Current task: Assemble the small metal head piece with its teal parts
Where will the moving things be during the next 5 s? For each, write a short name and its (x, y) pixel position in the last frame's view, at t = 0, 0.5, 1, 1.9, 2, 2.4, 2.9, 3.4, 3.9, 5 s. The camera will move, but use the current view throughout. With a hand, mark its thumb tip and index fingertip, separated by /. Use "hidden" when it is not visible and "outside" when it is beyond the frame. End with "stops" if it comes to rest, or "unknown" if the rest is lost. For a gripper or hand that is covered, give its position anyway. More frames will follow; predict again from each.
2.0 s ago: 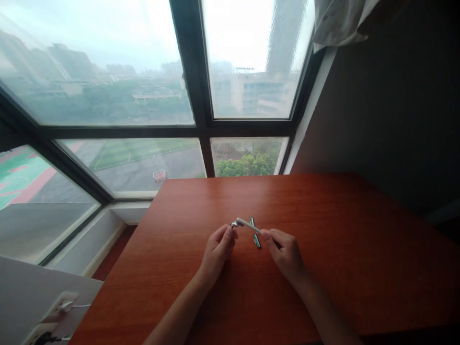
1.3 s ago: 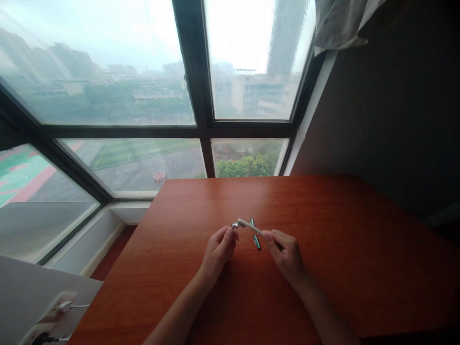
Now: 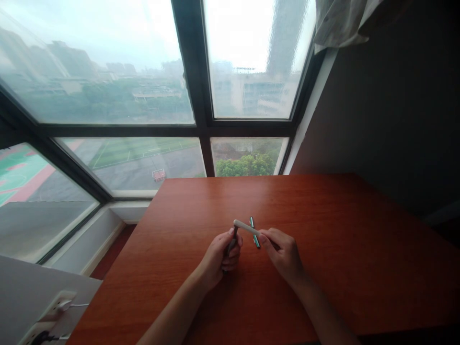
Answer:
left hand: (235, 230)/(240, 244) (235, 230)/(241, 246) (234, 230)/(238, 242) (233, 227)/(237, 238) stops

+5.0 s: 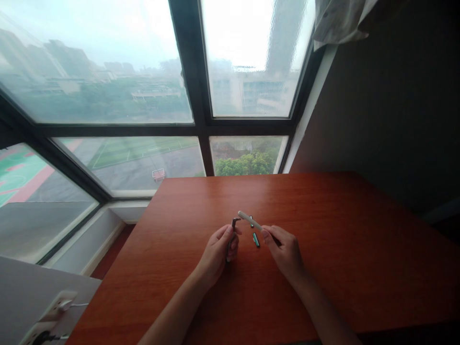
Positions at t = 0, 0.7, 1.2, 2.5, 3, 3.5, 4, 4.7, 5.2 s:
metal razor handle: (231, 240) (231, 240) (230, 240) (230, 239) (231, 240) (231, 241) (230, 240) (229, 239) (232, 228)
left hand: (234, 227)/(240, 235) (234, 227)/(240, 236) (233, 227)/(239, 235) (233, 226)/(239, 234) (234, 227)/(239, 235) (235, 228)/(241, 235) (234, 228)/(239, 234) (232, 226)/(239, 233) (234, 229)/(238, 225)

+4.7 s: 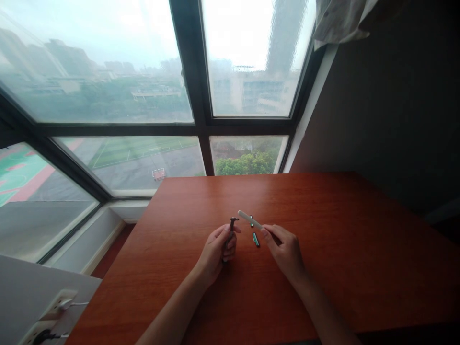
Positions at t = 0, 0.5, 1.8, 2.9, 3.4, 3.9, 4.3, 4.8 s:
metal razor handle: (229, 239) (231, 227) (233, 228) (234, 228) (233, 228) (230, 225) stops
right hand: (264, 231)/(259, 232) (265, 233)/(261, 242) (271, 230)/(272, 241) (271, 230)/(269, 236) (271, 230)/(268, 238) (271, 232)/(270, 244) (270, 232)/(268, 242) (270, 232)/(268, 239)

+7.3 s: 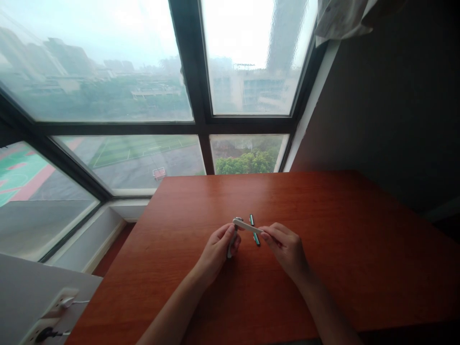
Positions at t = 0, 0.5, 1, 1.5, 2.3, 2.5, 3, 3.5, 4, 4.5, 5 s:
left hand: (235, 226)/(242, 234) (232, 224)/(241, 228) (233, 225)/(241, 228) (234, 226)/(241, 227) stops

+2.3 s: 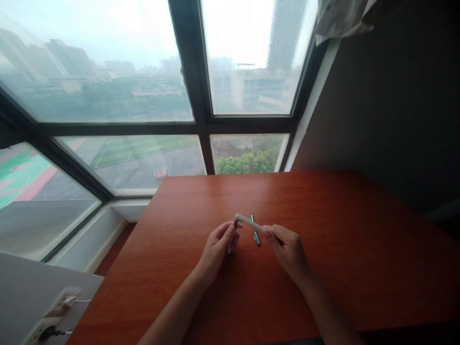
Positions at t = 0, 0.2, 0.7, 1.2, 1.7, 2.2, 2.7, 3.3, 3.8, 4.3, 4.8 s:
white toothbrush: (262, 229) (264, 227) (265, 227) (262, 229) (263, 227) (263, 227) (265, 226) (291, 223) (299, 228) stops
right hand: (266, 233)/(260, 234) (268, 231)/(262, 232) (269, 231)/(262, 231) (267, 233)/(260, 233) (269, 230)/(262, 233) (268, 230)/(262, 234) (269, 229)/(262, 230) (293, 223)/(295, 229) (295, 225)/(297, 225) (289, 221)/(290, 220) (262, 247)/(253, 232)

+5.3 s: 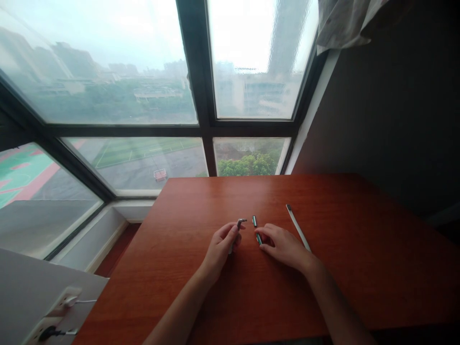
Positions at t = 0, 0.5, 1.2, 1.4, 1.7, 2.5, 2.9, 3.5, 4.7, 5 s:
metal razor handle: (236, 236) (235, 236) (236, 236) (236, 236) (235, 236) (244, 234) (244, 234) (245, 235) (245, 244) (246, 244)
teal razor cartridge: (259, 240) (259, 239) (258, 239) (258, 239) (254, 224) (256, 226) (255, 227) (254, 229) stops
left hand: (239, 227)/(244, 227) (238, 226)/(245, 228) (239, 226)/(244, 226) (238, 226)/(244, 227) (235, 225)/(244, 230) (244, 232)/(251, 239) (243, 231)/(251, 239) (244, 231)/(251, 242) (247, 236)/(254, 248) (247, 238)/(254, 249)
right hand: (264, 246)/(255, 238) (262, 246)/(253, 237) (261, 246)/(257, 240) (259, 247)/(260, 242) (251, 229)/(251, 223) (261, 230)/(254, 220) (259, 232)/(253, 222) (256, 239)/(252, 225) (260, 239)/(252, 227) (261, 239)/(253, 226)

